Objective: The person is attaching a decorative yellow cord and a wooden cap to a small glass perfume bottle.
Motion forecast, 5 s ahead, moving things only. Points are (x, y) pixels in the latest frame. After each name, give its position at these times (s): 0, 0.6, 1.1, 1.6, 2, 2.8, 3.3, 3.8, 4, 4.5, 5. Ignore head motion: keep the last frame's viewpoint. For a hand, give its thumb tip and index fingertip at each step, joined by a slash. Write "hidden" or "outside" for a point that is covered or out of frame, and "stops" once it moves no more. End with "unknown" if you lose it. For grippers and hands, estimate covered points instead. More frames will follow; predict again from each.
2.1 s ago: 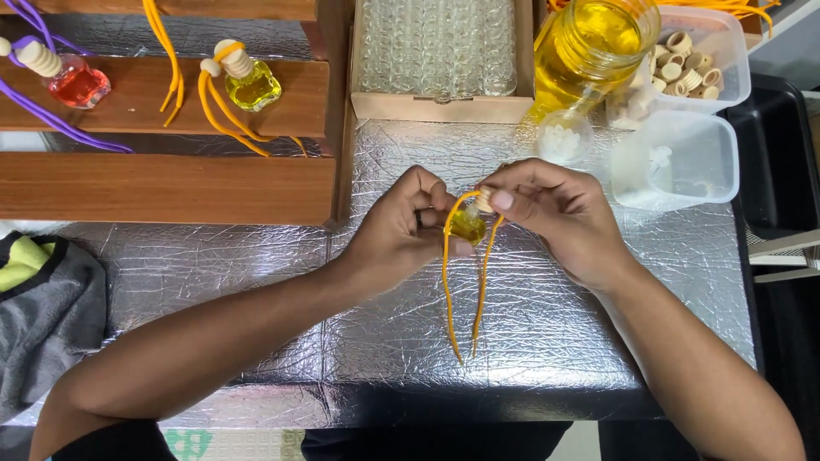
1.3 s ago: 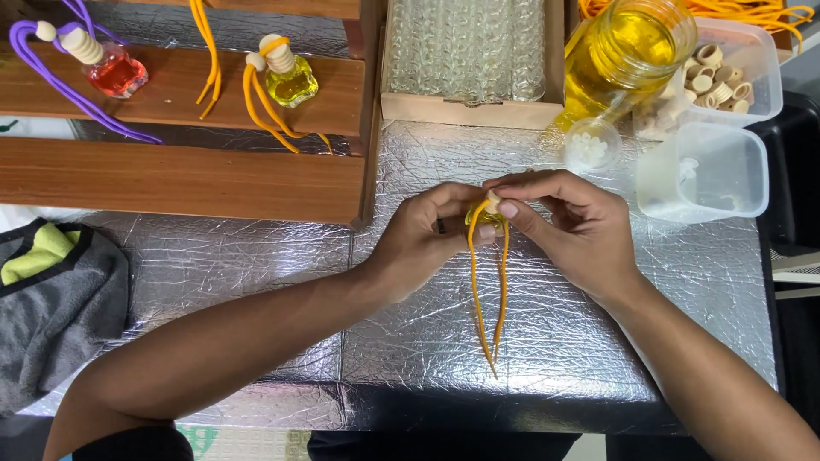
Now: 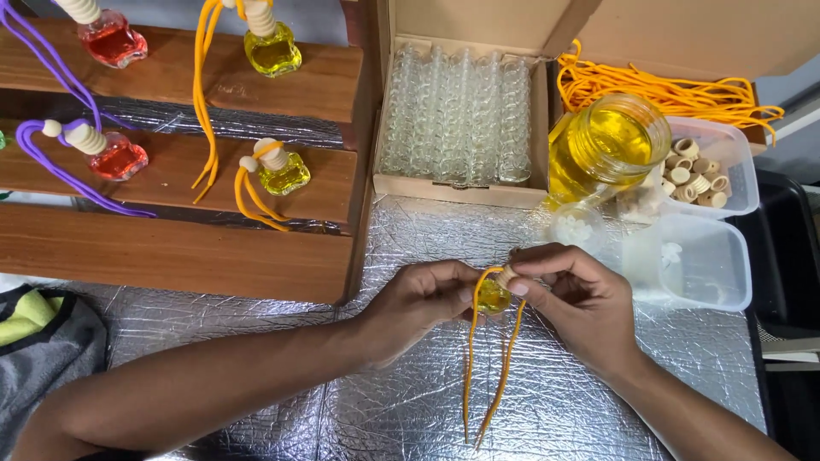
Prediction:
yellow-orange cord: (473, 327) (470, 335) (473, 330) (451, 328) (467, 329) (465, 325) (482, 327) (469, 318) (461, 323) (466, 332) (471, 332)
left hand: (478, 300)/(498, 285) (480, 304)/(501, 279) (483, 317)/(490, 275) (474, 301)/(497, 280) (481, 318)/(484, 288) (485, 298)/(506, 295) (481, 313)/(486, 271) (488, 310)/(497, 292) (482, 298)/(491, 293) (485, 308)/(504, 294) (481, 320)/(494, 286)
right hand: (514, 287)/(517, 269) (508, 288)/(505, 268) (506, 287)/(504, 259) (511, 281)/(496, 256) (513, 292)/(507, 272) (525, 271)/(508, 250) (515, 291)/(510, 268) (517, 280)/(509, 259) (516, 277)/(503, 257) (514, 283)/(497, 262) (504, 300)/(501, 279)

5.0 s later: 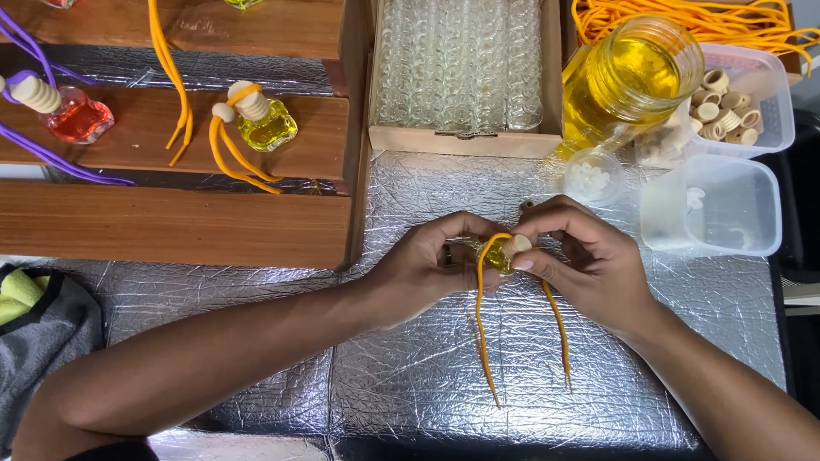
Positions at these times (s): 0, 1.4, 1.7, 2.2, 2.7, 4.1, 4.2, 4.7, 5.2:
small glass bottle of yellow perfume: (500, 255) (498, 263) (499, 265) (502, 271) (498, 271) (486, 291) (486, 291) (476, 252) (493, 247)
ribbed wooden bottle cap: (518, 246) (515, 243) (514, 252) (518, 248) (519, 252) (510, 274) (510, 275) (486, 234) (502, 225)
yellow-orange cord: (479, 292) (454, 294) (466, 299) (466, 298) (457, 300) (460, 317) (460, 318) (471, 300) (491, 275)
left hand: (490, 279)/(502, 243) (497, 265)/(517, 253) (499, 282)/(501, 250) (497, 267)/(502, 256) (500, 274)/(524, 267) (501, 307)/(506, 301) (502, 307)/(507, 298) (497, 269)/(487, 251) (481, 268)/(495, 187)
right hand: (513, 257)/(510, 234) (520, 247)/(504, 224) (514, 260)/(503, 237) (522, 251)/(509, 231) (522, 259)/(507, 236) (509, 280)/(492, 267) (508, 281)/(492, 268) (512, 250)/(511, 204) (495, 267)/(513, 234)

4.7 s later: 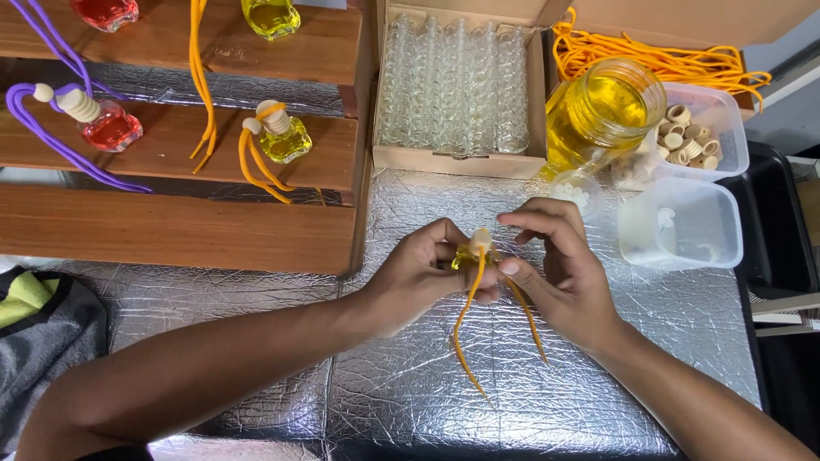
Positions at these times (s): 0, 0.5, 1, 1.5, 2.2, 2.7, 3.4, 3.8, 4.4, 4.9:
small glass bottle of yellow perfume: (471, 257) (486, 253) (483, 247) stops
yellow-orange cord: (466, 305) (485, 281) (498, 258) (500, 266) (497, 267) (503, 268) (484, 273) (490, 275) (498, 285) (498, 273)
left hand: (490, 274)/(481, 260) (476, 273)/(488, 201) (477, 260)/(482, 252) (471, 246)/(468, 248) (465, 252)/(481, 256) (462, 241)/(478, 263) (483, 271)/(490, 279) (493, 299)/(488, 311) (482, 277)/(490, 290) (486, 283)/(494, 295)
right hand: (504, 259)/(502, 217) (487, 276)/(504, 245) (489, 262)/(492, 244) (506, 321)/(472, 316) (505, 297)/(501, 289) (543, 250)/(530, 253) (494, 299)/(491, 287) (497, 294)/(487, 283) (515, 275)/(508, 271) (503, 283)/(505, 263)

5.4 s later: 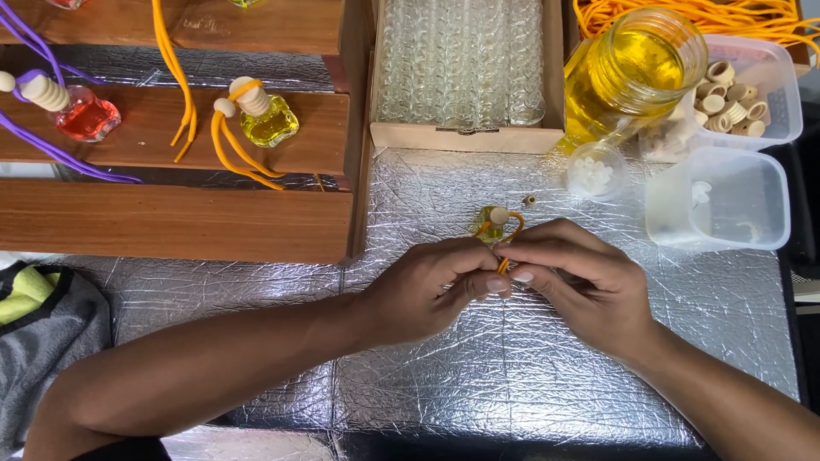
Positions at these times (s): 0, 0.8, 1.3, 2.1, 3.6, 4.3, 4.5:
yellow-orange cord: (504, 261) (503, 238) (508, 258) (511, 264) (504, 261) (501, 258) (492, 243)
small wooden bead: (529, 200) (529, 200) (529, 200) (529, 200) (548, 228) (514, 254) (505, 262)
left hand: (500, 279)/(495, 295) (499, 286)/(500, 298) (497, 275)/(508, 275) (498, 273)/(513, 272) (495, 273)/(506, 278) stops
right hand: (517, 265)/(504, 247) (510, 272)/(502, 264) (534, 254)/(515, 256) (523, 264)/(516, 262) (558, 234)/(538, 218) (525, 260)/(510, 242) (512, 272)/(499, 246)

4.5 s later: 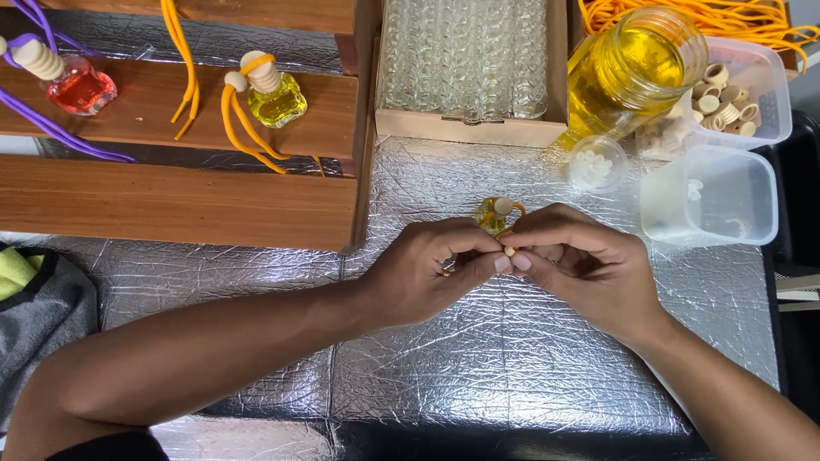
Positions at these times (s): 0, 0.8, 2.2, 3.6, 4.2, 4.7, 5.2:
yellow-orange cord: (500, 230) (499, 234) (526, 268) (505, 277) stops
small wooden bead: (510, 251) (509, 258) (582, 252) hidden hidden hidden hidden
left hand: (502, 257)/(506, 268) (498, 261)/(510, 260) (466, 281)/(530, 221) (496, 254)/(519, 254) (498, 235)/(511, 238) (508, 245)/(511, 246) (496, 234)/(519, 236)
right hand: (516, 261)/(504, 235) (517, 259)/(507, 248) (594, 253)/(602, 241) (542, 417)/(526, 387) (513, 265)/(495, 267) (507, 271)/(499, 283) (495, 313)/(485, 319)

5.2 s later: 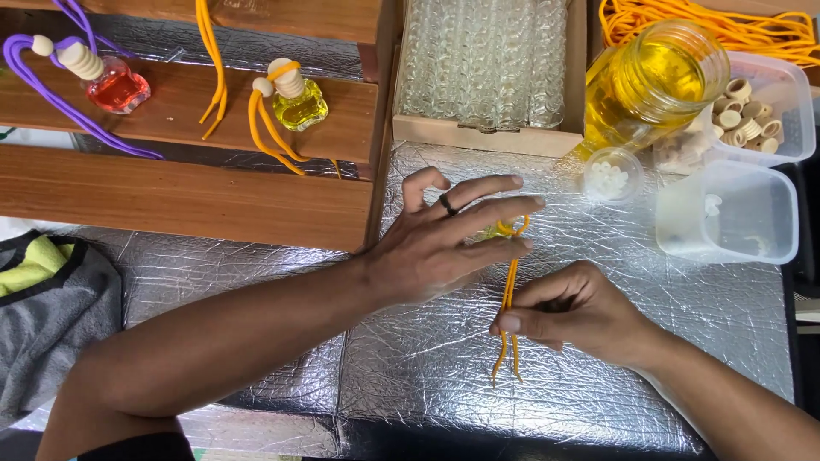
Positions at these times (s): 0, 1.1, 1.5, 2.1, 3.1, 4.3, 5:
small glass bottle of yellow perfume: (497, 230) (480, 238) (488, 243) (523, 236) (520, 255) (518, 244) (523, 231)
ribbed wooden bottle cap: (506, 225) (499, 233) (504, 237) (519, 252) (536, 240) (528, 236) (535, 224)
yellow-orange cord: (510, 288) (555, 271) (568, 284) (511, 316) (421, 299) (452, 234) (457, 225)
small wooden bead: hidden (516, 240) (516, 244) (510, 264) (512, 234) (510, 231) (519, 219)
left hand: (508, 244)/(532, 247) (512, 250)/(519, 236) (513, 253)/(527, 250) (495, 253)/(501, 277) (500, 231)/(502, 246) (501, 228)/(511, 230) (509, 223)/(513, 220)
right hand: (505, 323)/(494, 328) (541, 245)/(531, 261) (539, 257)/(527, 272) (529, 261)/(516, 218) (533, 262)/(528, 235) (535, 249)/(530, 223) (537, 239)/(536, 214)

